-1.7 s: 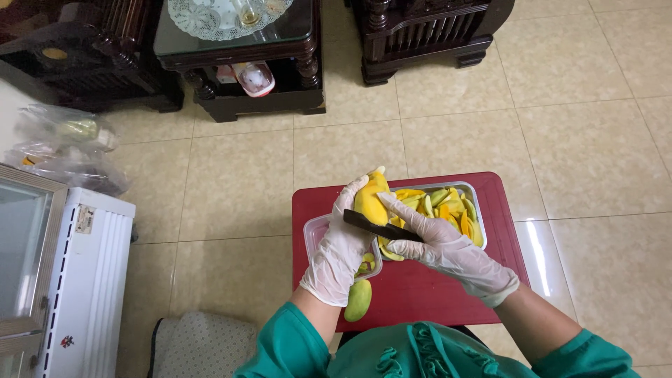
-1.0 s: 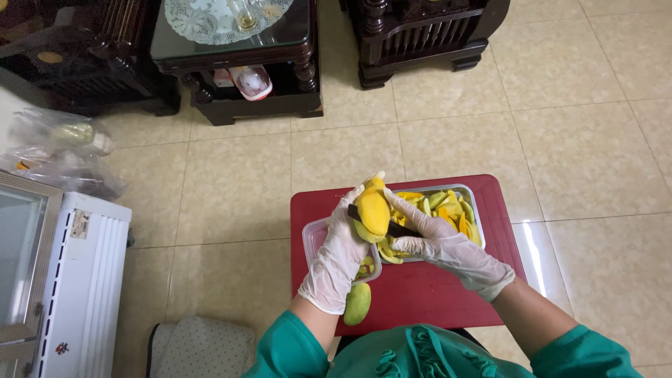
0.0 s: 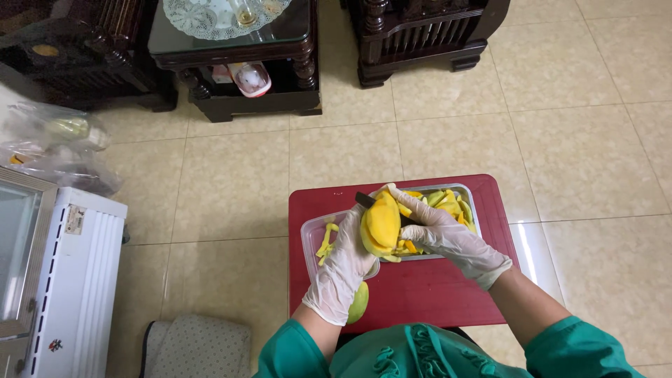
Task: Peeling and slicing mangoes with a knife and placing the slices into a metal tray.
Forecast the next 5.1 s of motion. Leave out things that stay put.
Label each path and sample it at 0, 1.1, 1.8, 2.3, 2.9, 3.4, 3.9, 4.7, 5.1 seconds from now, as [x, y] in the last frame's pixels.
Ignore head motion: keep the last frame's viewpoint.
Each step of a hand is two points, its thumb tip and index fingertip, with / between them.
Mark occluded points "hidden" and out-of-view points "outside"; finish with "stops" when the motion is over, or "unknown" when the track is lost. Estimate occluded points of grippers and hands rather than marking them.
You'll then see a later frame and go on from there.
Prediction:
dark-bladed knife: [397, 215] [401, 226] [403, 231] [408, 231] [408, 229] [421, 263] [445, 248] [393, 227] [435, 217]
peeled yellow mango: [381, 226] [380, 242] [378, 250] [384, 253] [376, 258] [375, 239] [346, 234] [307, 253] [299, 259]
broad yellow mango slice: hidden hidden hidden hidden hidden [391, 235] [423, 224] [386, 235] hidden
left hand: [381, 193]/[393, 189] [385, 238]/[386, 219] [376, 239]/[392, 220] [386, 244]/[402, 237] [375, 252]/[388, 227] [387, 230]/[372, 210] [331, 216]/[345, 209] [291, 236]/[309, 236] [283, 244]/[297, 237]
right hand: [394, 239]/[387, 190] [393, 248]/[389, 201] [399, 256]/[391, 212] [404, 253]/[395, 214] [405, 249]/[392, 213] [390, 243]/[402, 212] [423, 232]/[433, 202] [383, 240]/[391, 205] [426, 228]/[442, 197]

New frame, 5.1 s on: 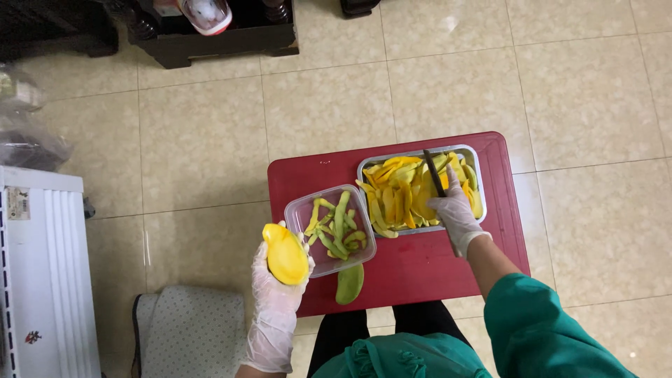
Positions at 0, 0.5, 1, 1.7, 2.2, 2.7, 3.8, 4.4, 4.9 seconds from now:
dark-bladed knife: [440, 191] [343, 222] [381, 222] [342, 261] [337, 262] [340, 251] [365, 232] [376, 221] [378, 226]
peeled yellow mango: [286, 254] [281, 255] [285, 234] [297, 205] [300, 218] [314, 227] [341, 233] [348, 231] [352, 243]
left hand: [265, 240]/[281, 227] [257, 240]/[278, 235] [263, 222]/[276, 207] [275, 185]/[287, 179] [286, 192]/[296, 192] [295, 201]/[319, 195] [333, 208]/[346, 211] [341, 201]/[347, 205] [356, 235]/[362, 211]
right hand: [430, 205]/[447, 165] [353, 242]/[339, 194] [365, 209]/[372, 180] [346, 263]/[350, 208] [342, 270]/[343, 211] [334, 267]/[329, 206] [362, 252]/[351, 196] [371, 242]/[362, 192] [377, 255]/[365, 197]

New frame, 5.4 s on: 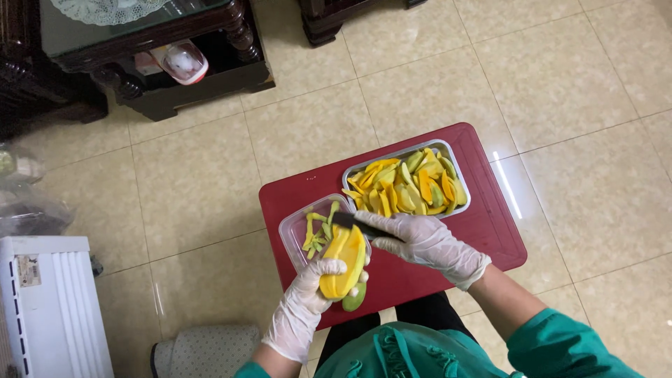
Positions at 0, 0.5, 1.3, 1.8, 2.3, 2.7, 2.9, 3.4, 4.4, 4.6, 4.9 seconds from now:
dark-bladed knife: [374, 231] [383, 257] [402, 184] [406, 185] [443, 223] [373, 264] [374, 266] [349, 257] [351, 250] [353, 252] [349, 235]
peeled yellow mango: [342, 262] [361, 273] [346, 278] [347, 268] [336, 225] [322, 209] [323, 208] [317, 217] [333, 207] [339, 208] [354, 216]
thin yellow mango slice: [354, 257] [369, 265] [401, 204] hidden hidden hidden hidden hidden hidden hidden hidden
left hand: [343, 267]/[362, 246] [364, 272]/[353, 242] [344, 274]/[331, 257] [323, 252]/[346, 246] [311, 204]/[331, 193] [292, 187]/[311, 178] [304, 189]/[293, 170] [308, 197]/[320, 188] [311, 177]/[341, 183] [328, 174]/[326, 173] [351, 177]/[345, 175]
right hand: [375, 243]/[358, 213] [368, 268]/[372, 225] [407, 199]/[405, 159] [401, 195]/[408, 162] [429, 183]/[428, 153] [379, 287]/[370, 232] [379, 289]/[371, 231] [354, 284]/[346, 226] [351, 273]/[347, 212] [349, 270]/[340, 208] [342, 259]/[342, 195]

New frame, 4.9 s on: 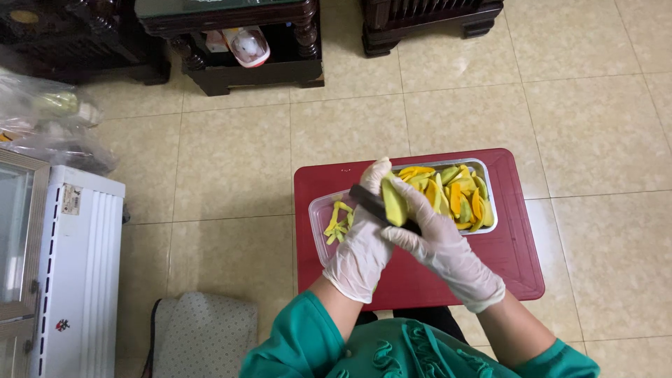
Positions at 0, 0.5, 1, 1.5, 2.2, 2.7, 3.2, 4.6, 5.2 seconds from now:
dark-bladed knife: [388, 213] [404, 216] [417, 235] [426, 242] [410, 224] [409, 222] [404, 223] [410, 244] [409, 239]
peeled yellow mango: [393, 201] [392, 204] [391, 206] [403, 205] [394, 224] [390, 232] [391, 238] [390, 261] [384, 251]
left hand: [399, 162]/[391, 162] [383, 158]/[392, 170] [374, 163]/[399, 167] [374, 163]/[398, 158] [418, 211]/[411, 181] [412, 225]/[407, 211] [406, 251]/[402, 234] [400, 257]/[408, 261] [388, 231]/[385, 215]
right hand: [377, 233]/[389, 176] [389, 234]/[391, 180] [383, 231]/[387, 189] [394, 191]/[402, 175] [390, 235]/[392, 176] [398, 239]/[398, 181] [405, 239]/[402, 199] [418, 253]/[398, 220] [399, 254]/[399, 216]

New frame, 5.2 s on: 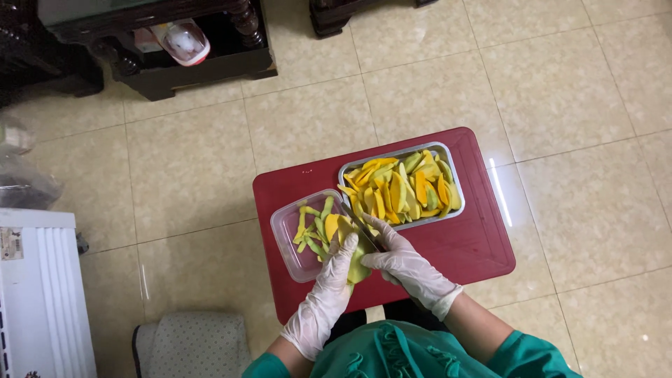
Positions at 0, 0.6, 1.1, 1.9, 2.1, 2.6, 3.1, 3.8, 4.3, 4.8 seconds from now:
dark-bladed knife: [374, 240] [392, 225] [335, 227] [322, 281] [322, 280] [321, 255] [332, 251] [335, 235] [334, 237] [335, 229]
peeled yellow mango: [351, 255] [301, 270] [278, 275] [274, 240] [280, 238] [295, 235] [302, 233] [320, 236] [312, 244] [331, 236]
pale green mango slice: [360, 260] [373, 222] [323, 237] [315, 241] stops
left hand: [352, 236]/[349, 216] [284, 252]/[299, 242] [255, 260]/[270, 243] [251, 212]/[255, 201] [260, 204]/[266, 196] [275, 205]/[283, 188] [283, 199]/[298, 181] [293, 212]/[305, 188] [328, 243]/[310, 234] [327, 243]/[323, 238]
right hand: [365, 258]/[362, 216] [377, 233]/[377, 193] [329, 245]/[324, 209] [327, 300]/[316, 246] [328, 297]/[320, 247] [313, 265]/[307, 214] [325, 263]/[321, 209] [319, 257]/[318, 194] [329, 262]/[320, 199] [332, 254]/[325, 198]

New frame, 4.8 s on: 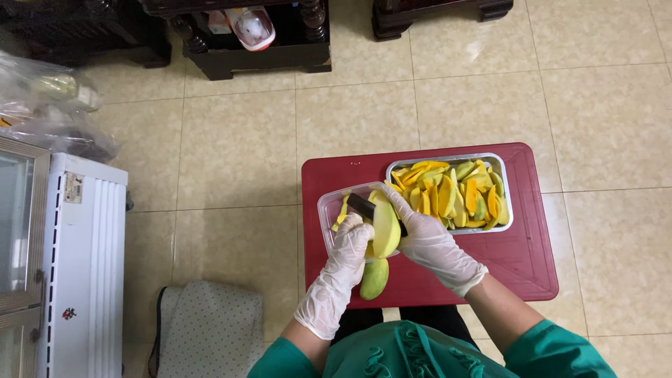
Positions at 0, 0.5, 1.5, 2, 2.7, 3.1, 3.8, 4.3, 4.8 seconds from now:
dark-bladed knife: [388, 219] [383, 215] [388, 216] [418, 222] [452, 254] [442, 252] [451, 251] [456, 260] [462, 262]
peeled yellow mango: [380, 227] [379, 239] [361, 238] [343, 226] [351, 236] stops
pale yellow mango slice: hidden [387, 236] [372, 224] [399, 219] [386, 206] [410, 195] [421, 207] [425, 214] [427, 215]
left hand: [372, 234]/[368, 229] [371, 239]/[381, 211] [375, 226]/[370, 216] [356, 215]/[349, 213] [385, 194]/[381, 181] [401, 184]/[417, 181] [404, 177]/[416, 168] [408, 182]/[418, 173] [414, 181]/[424, 173]
right hand: [382, 243]/[383, 188] [375, 208]/[386, 201] [370, 233]/[377, 195] [401, 224]/[400, 197] [441, 220]/[437, 187] [435, 243]/[429, 205] [443, 248]/[434, 211] [441, 245]/[433, 205] [443, 242]/[438, 198]

